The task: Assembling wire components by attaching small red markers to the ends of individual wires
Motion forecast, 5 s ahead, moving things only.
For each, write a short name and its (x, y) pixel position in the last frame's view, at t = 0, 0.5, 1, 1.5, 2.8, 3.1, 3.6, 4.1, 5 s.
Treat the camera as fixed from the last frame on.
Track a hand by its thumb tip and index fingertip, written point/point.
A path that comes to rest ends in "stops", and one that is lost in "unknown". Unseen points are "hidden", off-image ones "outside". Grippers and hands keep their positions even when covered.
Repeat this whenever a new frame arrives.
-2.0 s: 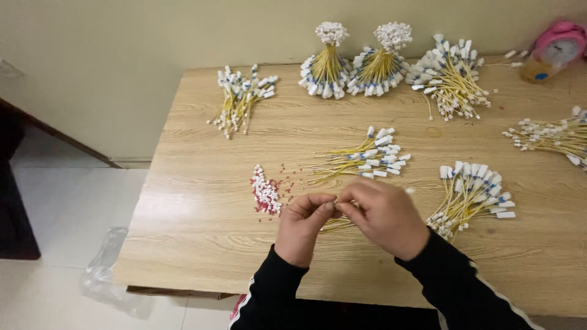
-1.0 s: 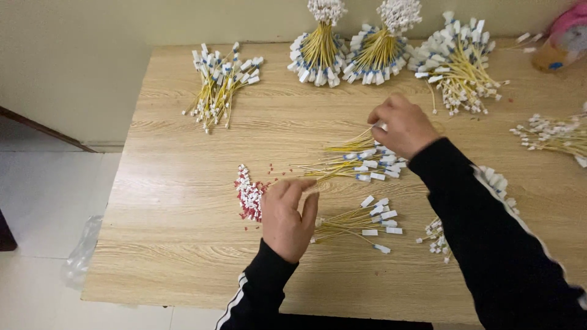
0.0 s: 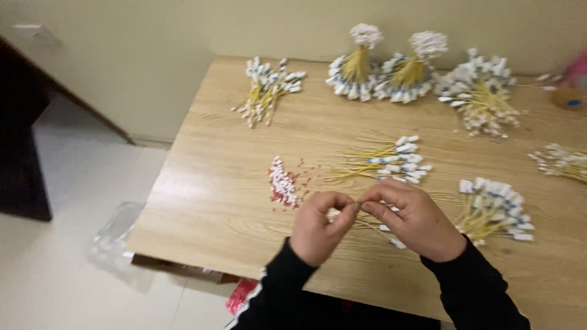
yellow wire with white plug: (369, 221) (371, 221) (371, 220) (374, 219) (388, 204) (387, 205) (384, 205) (388, 205) (383, 200)
left hand: (358, 207)/(357, 207) (317, 190)/(316, 188) (281, 158)/(276, 159) (306, 151)/(306, 146) (348, 184)/(360, 189) (348, 185)/(354, 193) (347, 187)/(354, 194) (346, 187)/(351, 193) (346, 188)/(350, 186)
right hand: (364, 204)/(358, 203) (366, 190)/(363, 192) (359, 191)/(359, 196) (365, 182)/(363, 180) (374, 188)/(375, 193) (374, 188)/(375, 194) (369, 187)/(370, 195) (369, 190)/(370, 195) (369, 195)/(370, 199)

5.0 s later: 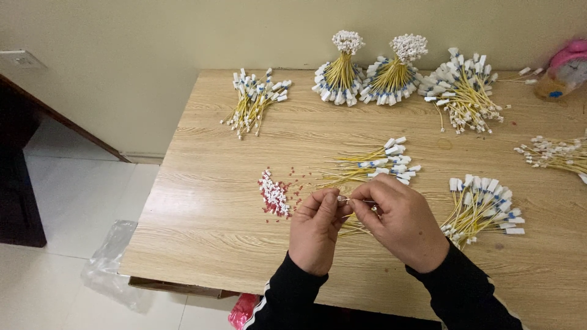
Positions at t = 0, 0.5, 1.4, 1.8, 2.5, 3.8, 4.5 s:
left hand: (333, 196)/(336, 193) (335, 199)/(340, 195) (335, 197)/(340, 193) (336, 197)/(342, 193) (341, 198)/(343, 193) (337, 222)/(340, 220) (344, 164)/(336, 145)
right hand: (354, 203)/(355, 206) (354, 199)/(357, 206) (350, 208)/(345, 200) (356, 200)/(360, 201) (359, 196)/(364, 201) (380, 137)/(386, 136) (372, 125)/(378, 135)

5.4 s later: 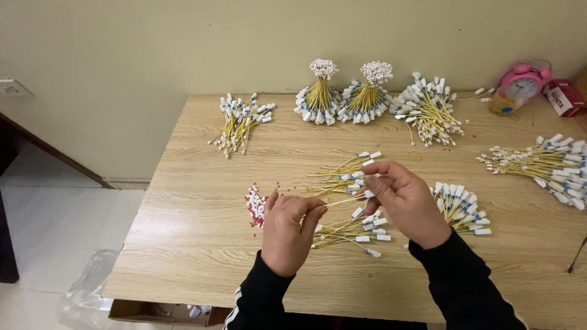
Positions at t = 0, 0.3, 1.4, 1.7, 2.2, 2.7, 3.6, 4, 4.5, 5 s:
yellow wire with white plug: (341, 202) (343, 200) (342, 234) (344, 230) (342, 229) (339, 217) stops
small white connector: hidden hidden hidden hidden hidden (299, 192) (311, 206) (311, 205) (309, 206) (315, 208)
left hand: (323, 207)/(322, 207) (311, 208)/(311, 210) (279, 207)/(275, 197) (250, 189)/(248, 183) (259, 189)/(255, 189) (297, 197)/(297, 188) (303, 206)/(311, 204) (305, 208)/(310, 203) (304, 207)/(311, 204) (310, 210)/(315, 207)
right hand: (367, 182)/(361, 174) (379, 172)/(372, 169) (322, 216)/(323, 216) (322, 206)/(321, 207) (322, 204)/(321, 204) (322, 196)/(321, 198) (323, 206)/(324, 211) stops

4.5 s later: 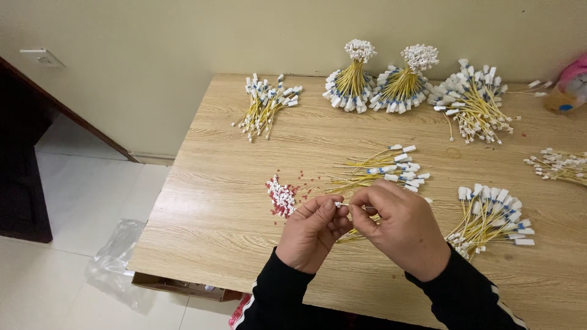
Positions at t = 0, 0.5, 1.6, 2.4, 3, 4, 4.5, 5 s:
yellow wire with white plug: hidden hidden hidden hidden (373, 155) (366, 175) (365, 213) (378, 204)
left hand: (331, 204)/(339, 201) (338, 208)/(344, 204) (335, 203)/(337, 199) (344, 206)/(345, 201) (342, 221)/(344, 225) (370, 177)/(373, 177) (352, 198)/(353, 201) (343, 206)/(341, 193)
right hand: (355, 204)/(356, 210) (352, 206)/(358, 211) (355, 205)/(361, 212) (355, 201)/(359, 205) (395, 148)/(394, 147) (389, 173)/(388, 164) (362, 196)/(357, 195) (374, 180)/(371, 184)

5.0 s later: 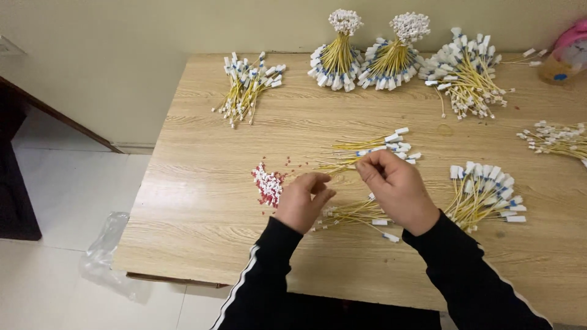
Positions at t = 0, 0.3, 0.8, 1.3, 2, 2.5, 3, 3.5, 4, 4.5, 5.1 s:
yellow wire with white plug: (367, 191) (377, 178) (373, 188) (368, 196) (363, 203) (361, 205) (357, 202) (368, 201) (367, 202) (366, 199) (356, 197)
left hand: (332, 192)/(329, 179) (327, 192)/(325, 188) (324, 177)/(322, 174) (325, 185)/(329, 179) (323, 195)/(326, 188) (326, 195)/(329, 191) (324, 190)/(326, 184) (326, 193)/(327, 188) (330, 193)/(332, 193) (335, 192)/(336, 188) (331, 201)/(331, 203)
right hand: (362, 165)/(360, 170) (355, 170)/(353, 172) (351, 187)/(349, 184) (349, 194)/(349, 194) (345, 195)/(346, 200) (343, 195)/(345, 202) (341, 206)/(339, 199) (350, 194)/(354, 197) (351, 190)/(354, 196) (350, 191)/(350, 195) (404, 129)/(399, 123)

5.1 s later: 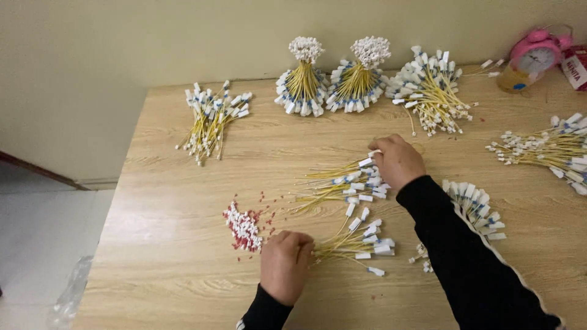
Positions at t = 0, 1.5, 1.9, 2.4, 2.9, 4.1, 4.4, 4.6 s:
yellow wire with white plug: (349, 166) (333, 231) (332, 264) (342, 255) (338, 252) (340, 269) stops
left hand: (310, 242)/(310, 243) (291, 241)/(294, 248) (311, 254)/(310, 263) (246, 233)/(248, 230) (265, 233)/(260, 232) (290, 254)/(292, 246) stops
right hand: (378, 154)/(371, 148) (381, 233)/(379, 219) (321, 252)/(318, 258) (324, 235)/(322, 233) (321, 237)/(319, 234) (316, 269)/(317, 271) stops

